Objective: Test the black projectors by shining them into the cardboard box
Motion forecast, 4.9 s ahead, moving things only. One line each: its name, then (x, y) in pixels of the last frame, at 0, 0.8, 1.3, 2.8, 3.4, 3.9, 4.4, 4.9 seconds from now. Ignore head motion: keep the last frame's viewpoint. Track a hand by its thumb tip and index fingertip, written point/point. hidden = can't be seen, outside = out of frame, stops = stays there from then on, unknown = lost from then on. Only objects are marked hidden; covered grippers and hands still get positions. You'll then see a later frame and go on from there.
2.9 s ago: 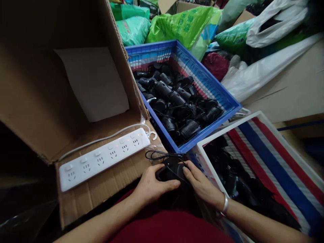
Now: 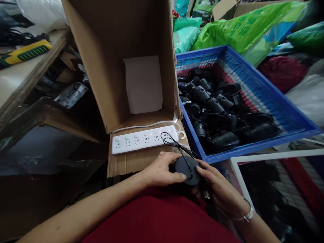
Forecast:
black cylindrical projector with cord: (186, 171) (200, 170) (193, 175) (196, 169) (193, 174) stops
small mallet with yellow and black tips: hidden hidden hidden (217, 132) (237, 189) (256, 187) (225, 191) (237, 188)
left hand: (186, 181)/(187, 160) (199, 180)/(196, 159) (192, 182)/(192, 163) (199, 193)/(196, 156) (190, 197)/(195, 163) (190, 198)/(193, 168) stops
right hand: (195, 166)/(189, 159) (205, 164)/(199, 162) (205, 170)/(198, 173) (213, 137)/(217, 134) (241, 208)/(231, 184) (257, 203)/(245, 187) (245, 216)/(235, 190) (247, 212)/(240, 187)

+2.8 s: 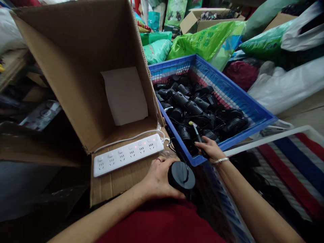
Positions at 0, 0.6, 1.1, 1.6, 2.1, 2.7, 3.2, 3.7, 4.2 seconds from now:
black cylindrical projector with cord: (181, 177) (178, 183) (179, 185) stops
small mallet with yellow and black tips: (197, 134) (219, 189) (232, 183) (208, 194) (217, 189) (205, 198) (206, 194) (212, 192) (218, 190)
left hand: (185, 203)/(180, 163) (178, 209)/(179, 171) (178, 211)/(178, 176) (179, 210)/(179, 176) (178, 211)/(179, 177) (188, 179)/(185, 155) (175, 207)/(173, 178) (179, 207)/(170, 188) (180, 207)/(170, 189)
right hand: (194, 140)/(198, 136) (225, 208)/(214, 185) (235, 199)/(225, 185) (228, 216)/(215, 192) (229, 211)/(218, 188) (219, 217)/(203, 193) (217, 212)/(203, 190) (221, 212)/(210, 187) (222, 212)/(212, 188)

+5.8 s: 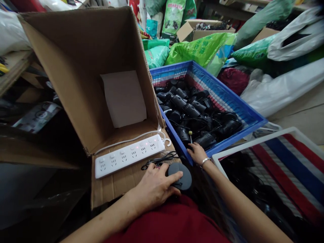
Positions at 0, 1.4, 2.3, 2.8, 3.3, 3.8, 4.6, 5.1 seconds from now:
black cylindrical projector with cord: (179, 178) (187, 174) (186, 174) (181, 172) (181, 173) (182, 169) (183, 167) (173, 157)
left hand: (180, 195)/(183, 174) (185, 172)/(184, 161) (173, 197)/(176, 162) (165, 188)/(170, 152) (168, 196)/(170, 149) (176, 173)/(171, 149) (179, 167)/(170, 150) (183, 179)/(178, 150)
right hand: (186, 148)/(186, 143) (206, 164)/(188, 163) (211, 177)/(194, 164) (199, 188)/(195, 157) (198, 172)/(191, 158) (194, 167)/(175, 178) (193, 165)/(178, 177) (188, 163)/(186, 174)

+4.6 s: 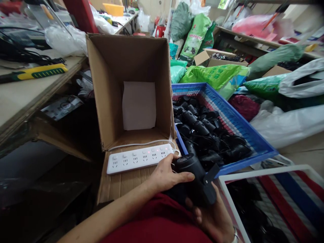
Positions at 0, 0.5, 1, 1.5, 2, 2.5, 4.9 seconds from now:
black cylindrical projector with cord: (195, 179) (185, 167) (194, 158) (225, 181) (233, 192) (233, 190) outside
small mallet with yellow and black tips: hidden hidden hidden (248, 179) (286, 222) outside outside
left hand: (194, 177)/(184, 160) (199, 187)/(193, 161) (200, 173)/(193, 152) (220, 197)/(219, 167) (234, 208)/(222, 175) (233, 207)/(221, 173) (239, 175)/(226, 169)
right hand: (204, 180)/(188, 188) (198, 177)/(193, 188) (198, 154)/(199, 154) (249, 200)/(247, 196) (276, 239)/(280, 221) outside/(289, 232) outside

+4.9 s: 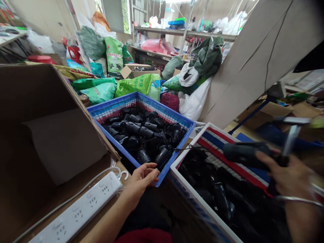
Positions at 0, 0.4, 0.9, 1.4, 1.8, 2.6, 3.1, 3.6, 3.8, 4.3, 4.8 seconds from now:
small mallet with yellow and black tips: (289, 145) (204, 163) (155, 187) (153, 185) (149, 184) (148, 180) (133, 189) (134, 186) (133, 185) (135, 188) (138, 194)
left hand: (159, 168)/(157, 166) (157, 170)/(155, 165) (149, 162)/(148, 180) (143, 159)/(141, 178) (135, 158)/(133, 180) (137, 173)/(140, 168) (119, 167)/(124, 163) (131, 165)/(133, 164) (132, 165)/(133, 165) (134, 168)/(134, 167) (142, 174)/(139, 174)
right hand: (256, 153)/(266, 152) (206, 169)/(201, 169) (161, 192)/(166, 205) (159, 194)/(163, 202) (163, 191)/(171, 206) (157, 195)/(163, 211) (144, 194)/(142, 209) (141, 161)/(140, 165) (138, 163)/(138, 156) (141, 169)/(140, 158) (144, 159)/(146, 172)

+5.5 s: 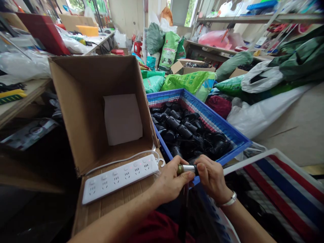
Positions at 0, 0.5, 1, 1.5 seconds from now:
right hand: (199, 161)/(194, 168) (195, 149)/(193, 172) (189, 154)/(189, 167) (192, 154)/(193, 171)

